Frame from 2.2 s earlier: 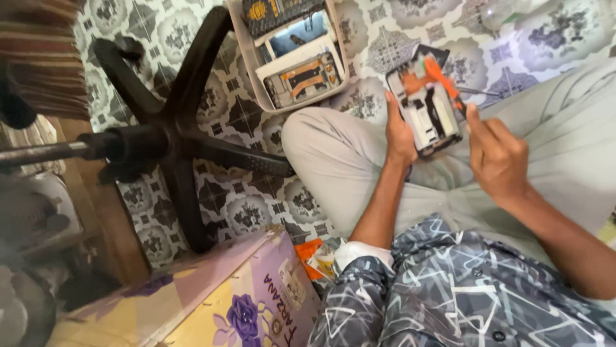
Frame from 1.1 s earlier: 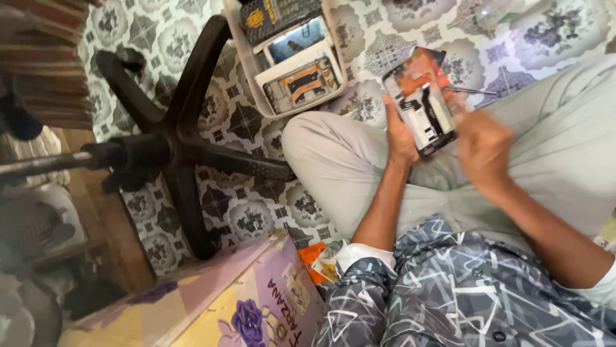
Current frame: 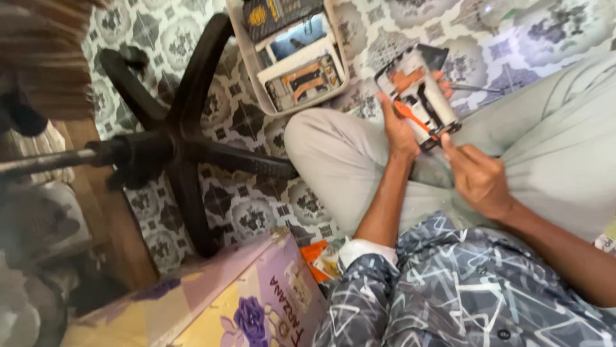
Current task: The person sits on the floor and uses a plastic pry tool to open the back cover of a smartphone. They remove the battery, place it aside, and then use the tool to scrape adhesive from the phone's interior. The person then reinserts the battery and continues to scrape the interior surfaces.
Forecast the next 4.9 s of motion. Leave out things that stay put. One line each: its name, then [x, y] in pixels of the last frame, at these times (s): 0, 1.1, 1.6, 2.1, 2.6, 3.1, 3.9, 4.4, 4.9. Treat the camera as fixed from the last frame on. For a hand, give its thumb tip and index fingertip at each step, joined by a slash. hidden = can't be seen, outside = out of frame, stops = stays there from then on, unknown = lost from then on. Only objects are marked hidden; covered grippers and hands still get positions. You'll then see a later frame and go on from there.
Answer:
opened smartphone frame: [418, 98] [415, 90] [401, 92] [391, 96] [391, 97] [404, 96] [404, 92] [413, 93] [420, 95]
orange and black toothbrush: [434, 137] [463, 131] [451, 158] [450, 159] [473, 136] [460, 114] [467, 123] [477, 132] [483, 137]
left hand: [376, 94]/[429, 75] [368, 92]/[417, 68] [354, 97]/[398, 69] [346, 103]/[381, 69] [351, 101]/[392, 73] [360, 97]/[405, 70] [368, 90]/[414, 71] [375, 87]/[422, 69] [379, 88]/[426, 67]
right hand: [458, 152]/[448, 131] [481, 154]/[472, 137] [476, 170]/[462, 154] [476, 173]/[461, 155] [489, 154]/[483, 133] [485, 139]/[476, 119] [487, 147]/[478, 124] [492, 149]/[486, 127] [492, 157]/[489, 137]

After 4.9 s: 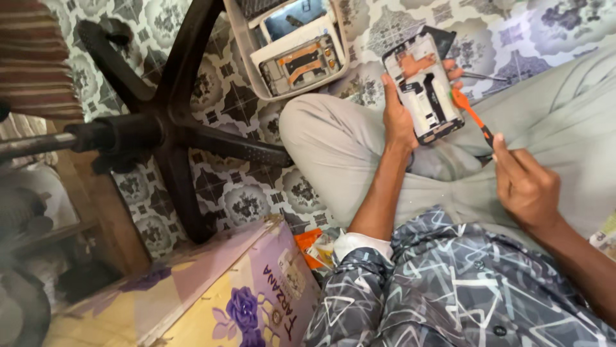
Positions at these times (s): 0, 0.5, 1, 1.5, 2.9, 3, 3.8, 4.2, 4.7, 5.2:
opened smartphone frame: [423, 89] [431, 92] [430, 90] [434, 88] [419, 91] [417, 93] [403, 90] [395, 93] [391, 94] [389, 94]
orange and black toothbrush: [486, 133] [512, 61] [435, 103] [437, 103] [445, 137] [437, 118] [449, 151] [451, 155] [445, 164] [455, 156]
left hand: [380, 80]/[430, 59] [390, 80]/[441, 65] [393, 81]/[442, 64] [395, 78]/[447, 65] [392, 80]/[419, 65] [393, 79]/[420, 65] [379, 76]/[396, 58] [371, 79]/[377, 60] [348, 90]/[383, 72] [344, 93]/[383, 71]
right hand: [495, 154]/[492, 133] [509, 97]/[510, 70] [465, 119]/[459, 103] [458, 121]/[461, 118] [458, 156]/[452, 132] [454, 141]/[450, 117] [472, 173]/[461, 151] [476, 173]/[463, 150] [470, 180]/[462, 161] [471, 172]/[465, 153]

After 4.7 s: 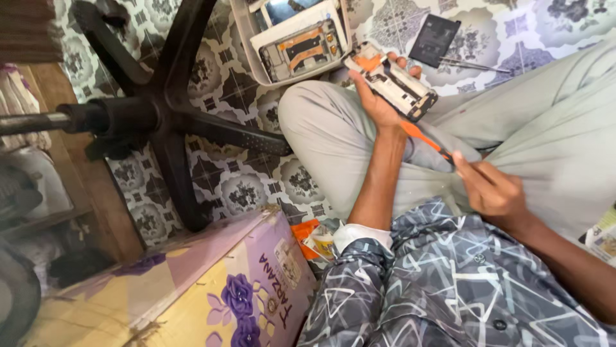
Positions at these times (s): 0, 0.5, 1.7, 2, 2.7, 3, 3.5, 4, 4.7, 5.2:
opened smartphone frame: [391, 82] [389, 82] [410, 77] [414, 78] [434, 91] [440, 90] [441, 84] [430, 87] [420, 77] [406, 81]
orange and black toothbrush: [444, 154] [454, 146] [497, 144] [493, 149] [487, 84] [491, 82] [443, 100] [438, 116] [448, 140] [476, 134]
left hand: [347, 77]/[383, 59] [343, 80]/[383, 59] [365, 66]/[412, 40] [369, 66]/[425, 46] [398, 66]/[453, 60] [406, 68]/[456, 62] [401, 66]/[462, 58] [390, 73]/[442, 60] [374, 74]/[427, 50] [360, 80]/[408, 48]
right hand: [468, 171]/[461, 152] [470, 163]/[465, 143] [507, 167]/[510, 146] [505, 168]/[509, 147] [499, 113]/[502, 91] [501, 109]/[503, 84] [470, 119]/[467, 94] [469, 128]/[465, 133] [479, 152]/[471, 140] [493, 157]/[486, 133]

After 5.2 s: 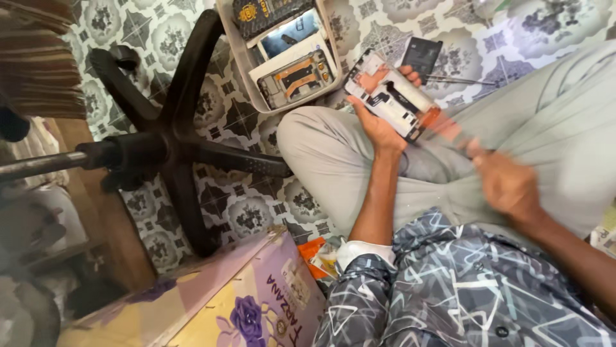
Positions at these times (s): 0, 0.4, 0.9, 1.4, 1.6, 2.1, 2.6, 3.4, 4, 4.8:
orange and black toothbrush: [462, 142] [448, 158] [451, 122] [444, 105] [436, 117] [437, 116] [456, 130] [467, 130] [444, 121] [480, 67]
left hand: [348, 97]/[390, 66] [345, 96]/[389, 58] [352, 97]/[393, 59] [360, 95]/[401, 62] [358, 96]/[400, 60] [354, 98]/[399, 63] [347, 100]/[388, 66] [336, 101]/[373, 63] [350, 98]/[391, 62] [379, 82]/[394, 70]
right hand: [482, 163]/[472, 141] [481, 168]/[464, 149] [464, 147]/[454, 126] [459, 136]/[447, 117] [454, 139]/[446, 116] [456, 147]/[447, 126] [477, 161]/[462, 141] [478, 165]/[465, 147] [461, 150]/[453, 128] [493, 98]/[492, 82]

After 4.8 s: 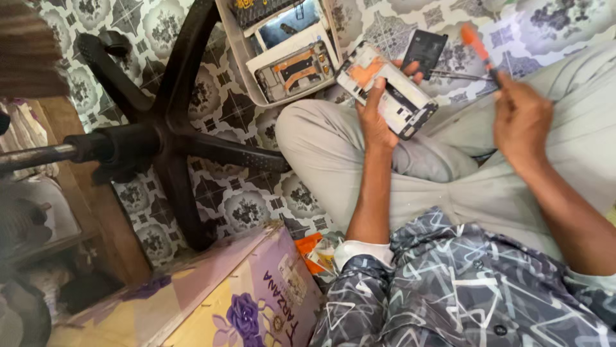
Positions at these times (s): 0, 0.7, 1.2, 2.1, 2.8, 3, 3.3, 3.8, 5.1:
opened smartphone frame: [387, 91] [368, 79] [371, 79] [420, 93] [433, 91] [434, 95] [433, 97] [431, 83] [457, 87]
orange and black toothbrush: [490, 67] [452, 145] stops
black phone battery: [424, 52] [413, 42] [437, 25] [432, 130] [424, 107] [423, 115] [422, 118] [435, 101] [457, 105]
left hand: [380, 79]/[396, 66] [367, 69]/[362, 51] [371, 69]/[366, 51] [426, 87]/[431, 72] [412, 82]/[436, 81] [406, 73]/[443, 80] [403, 74]/[438, 76] [432, 81]/[435, 69] [453, 108]/[449, 78]
right hand: [497, 95]/[496, 79] [414, 57]/[428, 33] [465, 42]/[463, 30] [477, 115]/[476, 104] [440, 85]/[442, 75] [434, 94]/[429, 81] [433, 98]/[432, 84] [449, 94]/[453, 75] [467, 83]/[471, 74]

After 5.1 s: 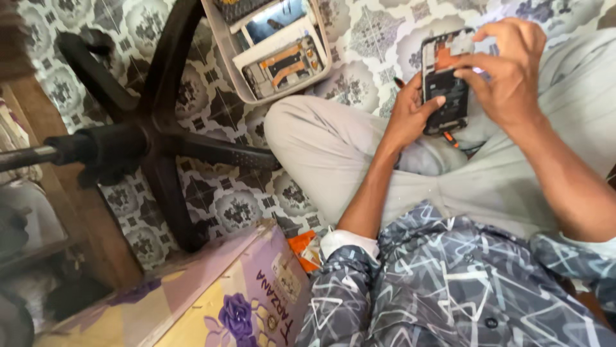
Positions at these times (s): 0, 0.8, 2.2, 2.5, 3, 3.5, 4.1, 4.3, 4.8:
opened smartphone frame: [447, 81] [438, 73] [459, 87] [453, 88] [459, 87] hidden hidden hidden hidden
black phone battery: [447, 97] [442, 88] [456, 104] [448, 103] [458, 103] hidden hidden hidden hidden
smartphone with glossy black screen: [273, 20] [273, 20] [273, 20] [273, 20] [273, 20] [273, 20] [273, 3] outside outside
left hand: [443, 102]/[439, 72] [437, 90]/[431, 62] [442, 88]/[440, 76] [435, 87]/[430, 76] [442, 90]/[436, 82] [343, 66]/[340, 59] [260, 15]/[241, 19] [267, 13]/[250, 18] [258, 2]/[232, 9]
right hand: [457, 76]/[461, 67] [467, 73]/[479, 43] [469, 80]/[469, 70] [457, 90]/[458, 72] [461, 115]/[459, 104] [507, 115]/[506, 103] [488, 71]/[492, 61] [493, 70]/[498, 60] [501, 77]/[506, 70]

